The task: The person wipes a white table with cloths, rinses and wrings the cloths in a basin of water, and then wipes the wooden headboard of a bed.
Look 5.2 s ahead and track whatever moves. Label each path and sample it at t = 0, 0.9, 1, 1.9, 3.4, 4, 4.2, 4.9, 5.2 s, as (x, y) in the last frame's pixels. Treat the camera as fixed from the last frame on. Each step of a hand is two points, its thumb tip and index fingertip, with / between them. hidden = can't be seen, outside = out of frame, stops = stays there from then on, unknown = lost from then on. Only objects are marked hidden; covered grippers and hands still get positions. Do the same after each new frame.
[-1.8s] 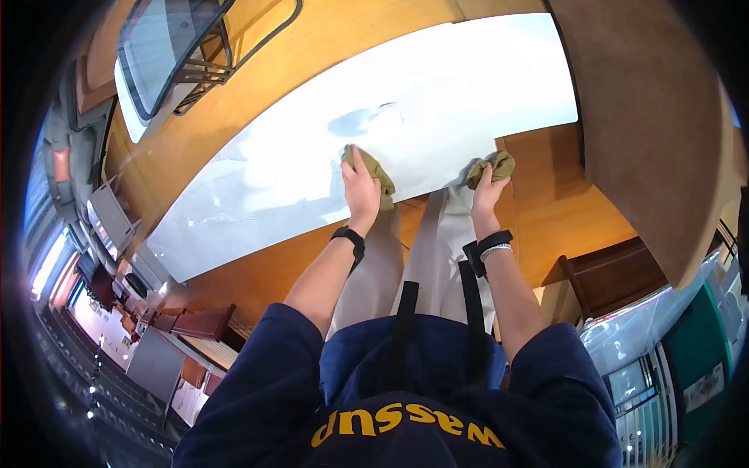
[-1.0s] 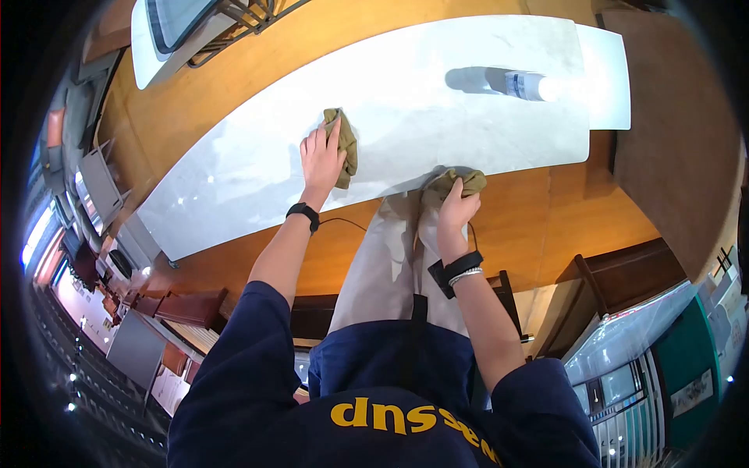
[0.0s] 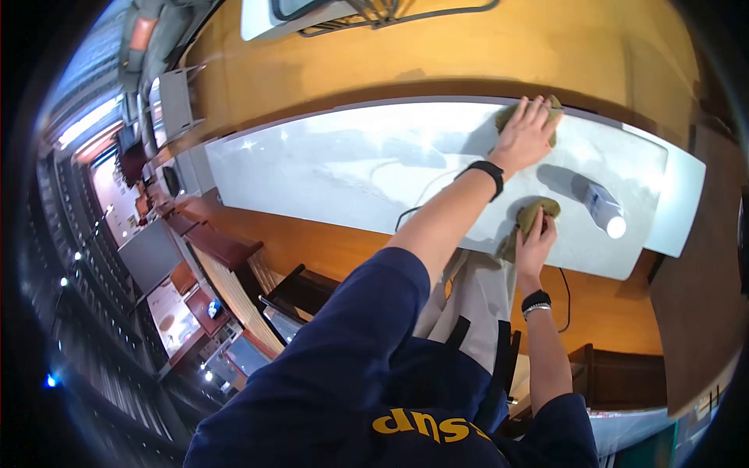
olive green cloth: (529, 118) (492, 134) (498, 131) (427, 127) (395, 121) (338, 138) (336, 137) stops
olive green cloth: (532, 219) (534, 222) (535, 223) (535, 223) (535, 223) (529, 195) (510, 147) (507, 142) (507, 140)
left hand: (550, 144)/(560, 111) (519, 154)/(527, 130) (531, 146)/(535, 123) (445, 128)/(440, 98) (408, 115)/(401, 99) (341, 132)/(329, 111) (340, 133)/(331, 109) stops
right hand: (522, 231)/(542, 209) (529, 233)/(542, 215) (529, 234)/(542, 215) (529, 234)/(542, 216) (529, 234)/(544, 216) (515, 204)/(532, 185) (491, 151)/(507, 130) (491, 143)/(509, 122) (490, 143)/(508, 122)

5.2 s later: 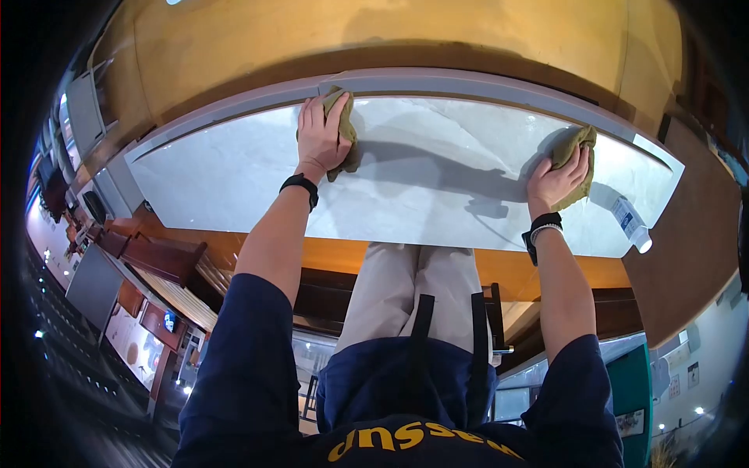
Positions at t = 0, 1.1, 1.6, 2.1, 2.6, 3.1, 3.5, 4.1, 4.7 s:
olive green cloth: (341, 132) (343, 133) (336, 140) (335, 131) (337, 138) (301, 175) (219, 188) (228, 152) (224, 149)
olive green cloth: (573, 161) (470, 127) (395, 197) (554, 214) (576, 214) (410, 206) (247, 203) (424, 162) (434, 143)
left hand: (347, 131)/(346, 94) (353, 130)/(352, 101) (346, 133)/(343, 98) (340, 125)/(346, 93) (345, 128)/(343, 93) (315, 181)/(311, 156) (222, 188)/(205, 168) (282, 148)/(264, 122) (240, 157)/(243, 141)
right hand: (551, 157)/(578, 143) (449, 124)/(465, 103) (386, 213)/(372, 196) (538, 222)/(558, 208) (560, 211)/(581, 210) (393, 203)/(416, 199) (243, 211)/(233, 195) (430, 147)/(454, 130) (417, 134)/(451, 124)

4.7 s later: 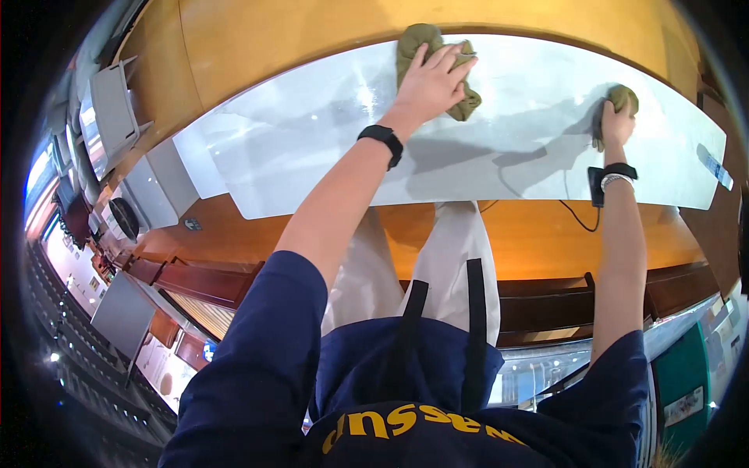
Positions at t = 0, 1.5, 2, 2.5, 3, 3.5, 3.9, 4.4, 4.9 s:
olive green cloth: (435, 70) (252, 188) (318, 174) (291, 186) (232, 213) (202, 223) (205, 253) (197, 306) (172, 320)
olive green cloth: (617, 109) (376, 174) (486, 180) (418, 186) (269, 203) (265, 226) (280, 284) (307, 329) (278, 314)
left hand: (462, 83)/(479, 62) (252, 192)/(236, 180) (355, 206)/(358, 191) (307, 210)/(317, 192) (225, 213)/(230, 202) (196, 235)/(201, 233) (195, 259)/(202, 257) (193, 311)/(198, 311) (167, 322)/(171, 321)
right hand: (606, 100)/(625, 94) (385, 193)/(370, 171) (469, 187)/(495, 175) (404, 198)/(424, 180) (265, 218)/(268, 200) (263, 229)/(269, 209) (278, 286)/(287, 275) (307, 330)/(314, 324) (281, 321)/(280, 311)

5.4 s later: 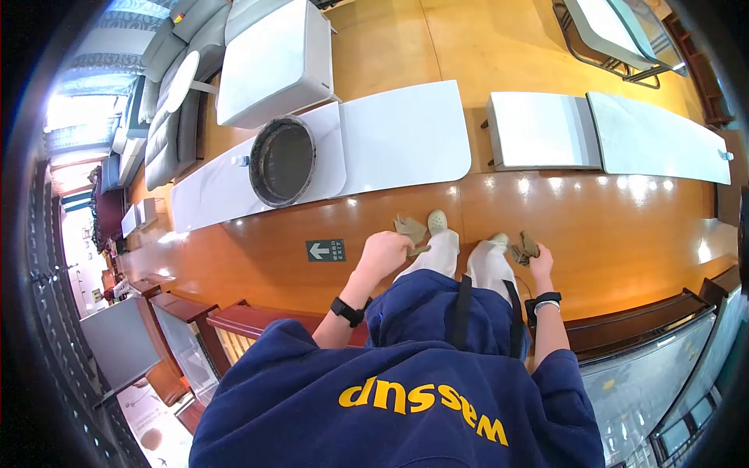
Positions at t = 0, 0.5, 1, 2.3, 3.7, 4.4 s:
olive green cloth: (411, 230) (369, 239) (259, 218) (258, 172) (278, 158) (278, 155)
olive green cloth: (524, 247) (524, 277) (484, 278) (266, 175) (296, 160) (303, 157)
left hand: (404, 247)/(412, 249) (334, 253)/(342, 250) (233, 223)/(239, 209) (244, 179)/(246, 169) (282, 168)/(278, 153) (275, 164)/(278, 161)
right hand: (533, 258)/(534, 242) (524, 278)/(529, 271) (488, 277)/(493, 274) (263, 174)/(273, 170) (288, 173)/(299, 158) (295, 172)/(305, 159)

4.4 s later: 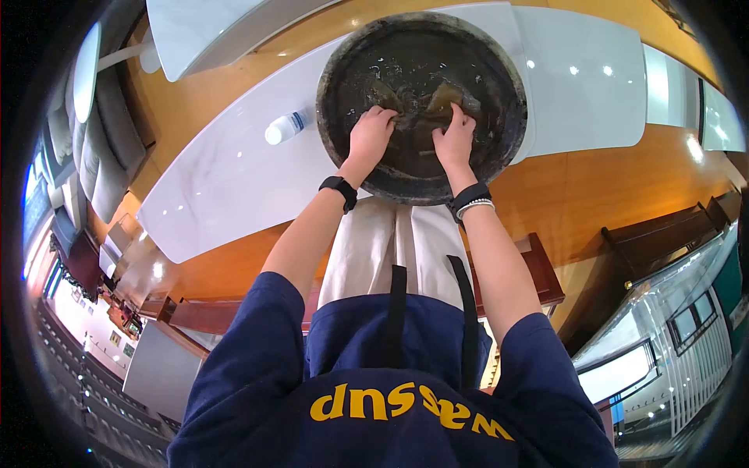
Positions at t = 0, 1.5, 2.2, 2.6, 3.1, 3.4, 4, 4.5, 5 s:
olive green cloth: (389, 99) (421, 174) (382, 156) (394, 123) (385, 117) (393, 129) (407, 107) (395, 102) (380, 118)
olive green cloth: (448, 99) (449, 132) (459, 131) (429, 107) (425, 128) (431, 119) (458, 125) (450, 107) (452, 104)
left hand: (389, 121)/(392, 112) (423, 251)/(418, 237) (333, 151)/(335, 126) (393, 131)/(385, 120) (393, 130)/(384, 111) (379, 121)/(379, 118) (406, 123)/(401, 124) (400, 125)/(394, 128) (401, 158)/(393, 143)
right hand: (436, 129)/(453, 103) (444, 171)/(445, 152) (458, 170)/(465, 144) (431, 138)/(443, 129) (419, 109)/(424, 97) (443, 108)/(452, 109) (465, 132)/(491, 129) (461, 105)/(474, 102) (449, 144)/(445, 132)

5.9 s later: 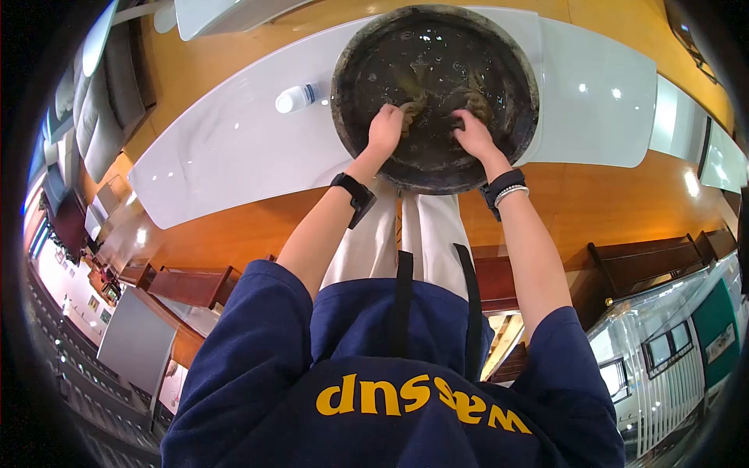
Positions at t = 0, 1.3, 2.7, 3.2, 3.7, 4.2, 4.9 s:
olive green cloth: (411, 99) (436, 132) (459, 123) (464, 103) (441, 118) (435, 154) (437, 109)
left hand: (400, 111)/(398, 110) (435, 125)/(428, 116) (459, 139)/(453, 126) (455, 115)/(451, 113) (476, 153)/(470, 144) (489, 218)/(488, 200) (432, 138)/(434, 130)
right hand: (454, 130)/(454, 113) (437, 134)/(432, 137) (477, 113)/(466, 116) (477, 116)/(479, 105) (473, 164)/(478, 151) (464, 194)/(444, 156) (455, 142)/(460, 97)

